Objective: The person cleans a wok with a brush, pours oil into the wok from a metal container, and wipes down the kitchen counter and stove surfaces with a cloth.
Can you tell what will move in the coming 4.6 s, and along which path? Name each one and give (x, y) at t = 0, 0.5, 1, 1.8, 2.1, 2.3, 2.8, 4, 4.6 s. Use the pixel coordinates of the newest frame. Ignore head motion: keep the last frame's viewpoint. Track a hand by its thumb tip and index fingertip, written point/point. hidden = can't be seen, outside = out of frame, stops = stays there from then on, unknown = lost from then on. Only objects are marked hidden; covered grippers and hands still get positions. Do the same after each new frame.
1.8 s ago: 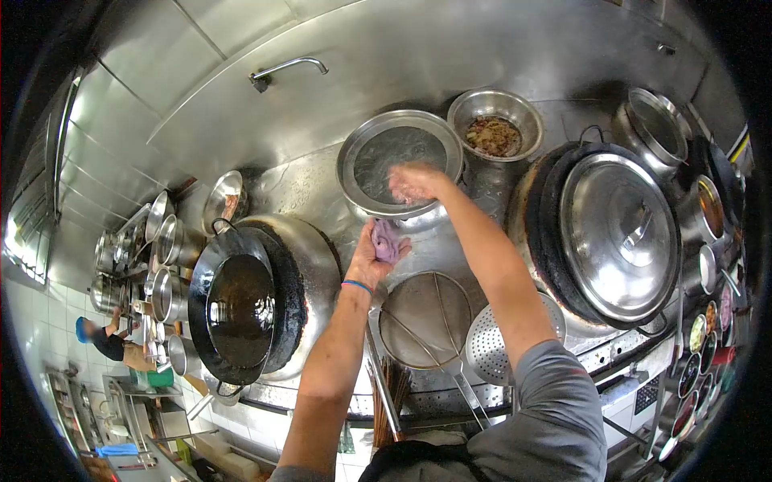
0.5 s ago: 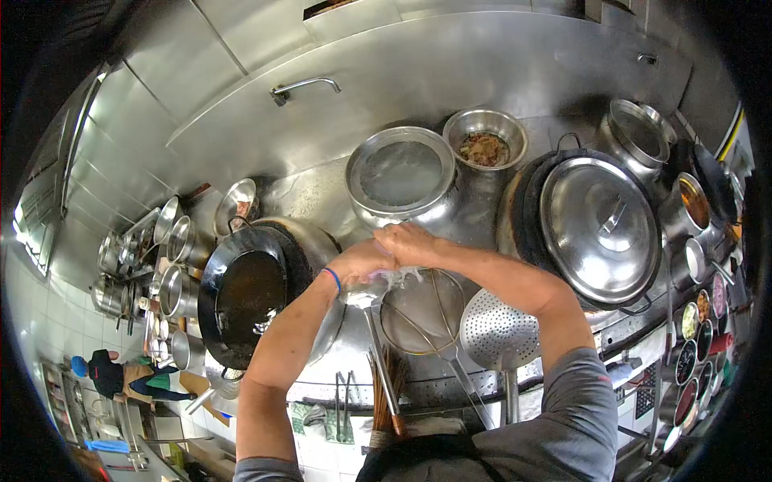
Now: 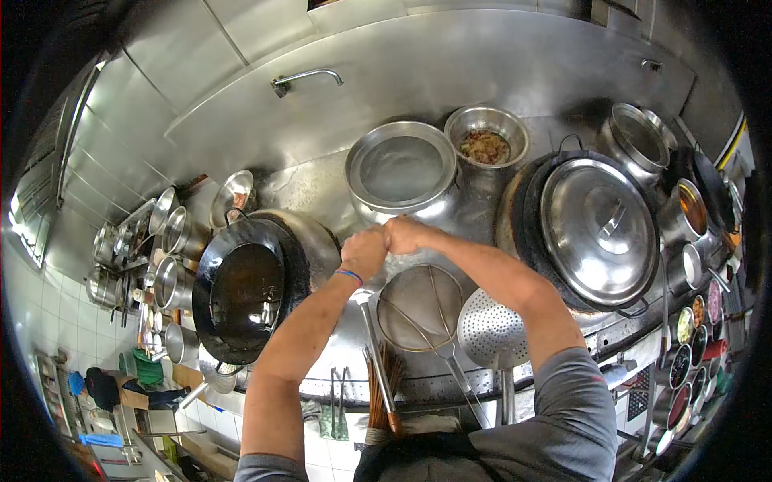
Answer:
pink-purple cleaning cloth: hidden hidden hidden hidden (385, 239) (386, 230) (349, 223) outside outside
left hand: (381, 242)/(374, 240) (377, 231)/(375, 230) (393, 256)/(379, 252) (370, 227)/(366, 221) (378, 229)/(375, 224) (377, 216)/(375, 213) (340, 228)/(334, 213) outside/(226, 476) outside
right hand: (389, 251)/(394, 245) (391, 232)/(365, 210) (378, 234)/(377, 223) (373, 237)/(370, 234) (378, 258)/(385, 254) (382, 249)/(385, 246) (396, 270)/(394, 248) outside/(219, 469) outside

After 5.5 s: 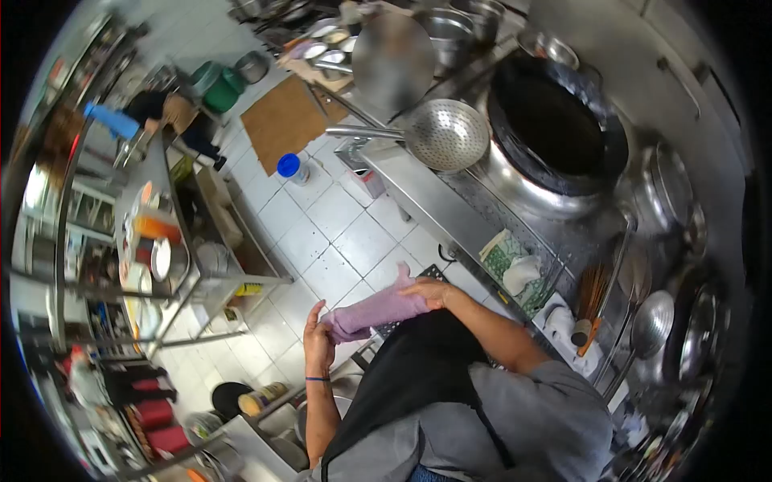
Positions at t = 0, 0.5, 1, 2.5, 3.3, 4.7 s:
pink-purple cleaning cloth: (375, 311) (372, 261) (371, 187) (362, 247) (424, 231) (437, 228)
left hand: (329, 326)/(325, 303) (332, 265)/(341, 249) (342, 167)/(337, 172) (485, 281)/(508, 270) (480, 278)/(505, 265) (481, 276)/(506, 266)
right hand: (397, 286)/(394, 293) (414, 275)/(411, 266) (406, 208)/(407, 221) (373, 263)/(382, 247) (427, 225)/(429, 235) (433, 218)/(443, 234)

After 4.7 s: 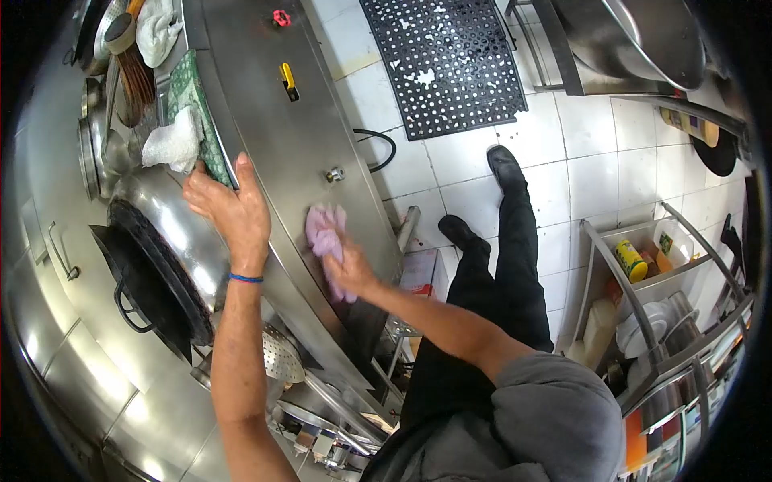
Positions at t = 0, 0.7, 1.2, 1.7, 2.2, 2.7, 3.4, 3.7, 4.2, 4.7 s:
pink-purple cleaning cloth: (327, 239) (366, 190) (386, 291) (363, 166) (311, 195) (289, 144) (296, 146) (281, 102) (272, 101) (270, 104)
left hand: (246, 158)/(202, 165) (246, 154)/(201, 164) (245, 157)/(202, 164) (245, 157)/(202, 164) (245, 157)/(202, 164) (242, 157)/(200, 165) (235, 157)/(192, 162) (231, 166)/(187, 166) (154, 158)/(129, 170) outside
right hand: (326, 258)/(321, 226) (364, 191)/(366, 185) (380, 288)/(383, 279) (356, 164)/(356, 173) (311, 227)/(304, 200) (285, 169)/(287, 133) (291, 133)/(304, 131) (273, 99)/(274, 109) (257, 104)/(258, 112) (258, 98)/(259, 107)

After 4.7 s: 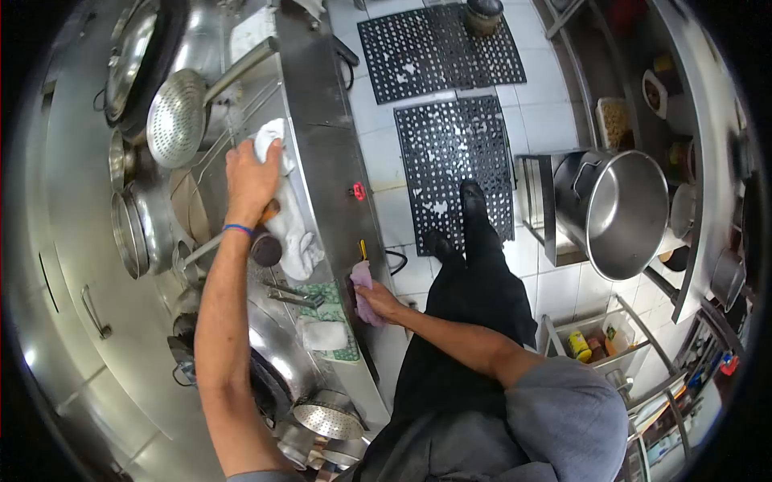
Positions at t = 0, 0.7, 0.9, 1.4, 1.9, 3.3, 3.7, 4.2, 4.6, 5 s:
pink-purple cleaning cloth: (364, 292) (356, 238) (364, 273) (369, 235) (372, 249) (381, 283) (375, 246) (334, 146) (347, 211) (346, 208)
left hand: (271, 144)/(253, 146) (285, 128)/(270, 142) (282, 131)/(266, 144) stops
right hand: (356, 287)/(353, 288) (346, 262)/(350, 237) (361, 274)/(360, 276) (370, 220)/(367, 233) (367, 242)/(373, 242) (379, 263)/(375, 269) (368, 232)/(367, 240) (317, 154)/(328, 133) (331, 215)/(342, 194) (333, 224)/(342, 198)

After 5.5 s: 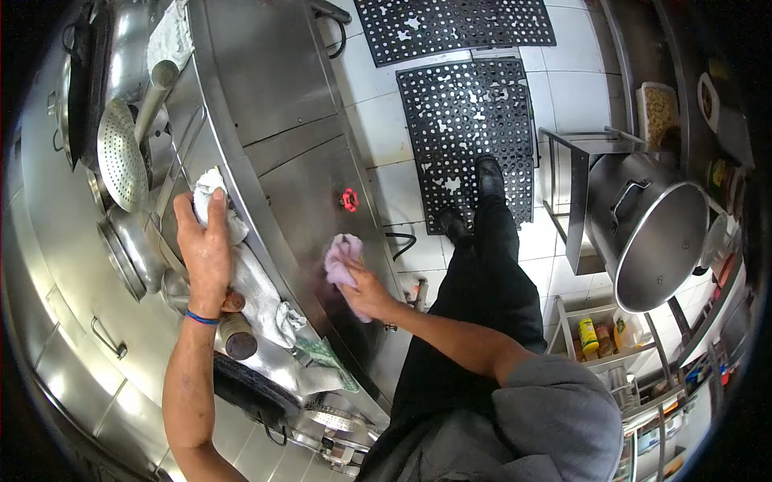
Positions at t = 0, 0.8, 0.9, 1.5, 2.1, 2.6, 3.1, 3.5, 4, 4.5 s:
pink-purple cleaning cloth: (345, 265) (375, 215) (381, 237) (370, 210) (339, 180) (345, 170) (331, 191) (362, 194) (325, 221) (310, 213)
right hand: (341, 277)/(334, 253) (368, 211)/(369, 206) (370, 226)/(372, 224) (364, 200)/(365, 196) (345, 181)/(342, 177) (346, 173)/(348, 169) (341, 194)/(342, 188) (360, 197)/(356, 183) (332, 242)/(321, 221) (306, 237)/(291, 209)

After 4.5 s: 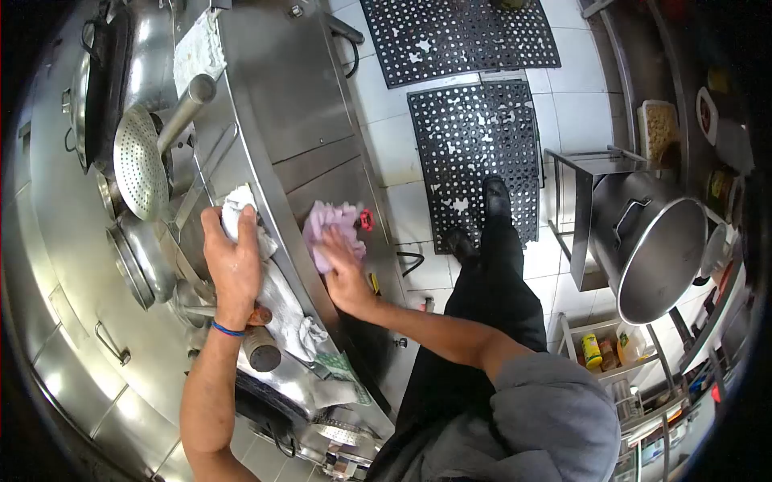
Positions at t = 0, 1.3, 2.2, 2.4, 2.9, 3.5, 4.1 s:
pink-purple cleaning cloth: (332, 231) (359, 169) (320, 131) (295, 104) (343, 152) (320, 106) (308, 46)
left hand: (246, 210)/(230, 214) (246, 208)/(232, 214) (244, 213)/(225, 215) (240, 213)/(222, 213) (232, 215)/(215, 220) outside/(141, 19) outside
right hand: (327, 254)/(314, 228) (353, 160)/(350, 155) (307, 113)/(307, 114) (285, 116)/(286, 104) (320, 110)/(317, 113) (307, 100)/(309, 100) (307, 51)/(303, 45)

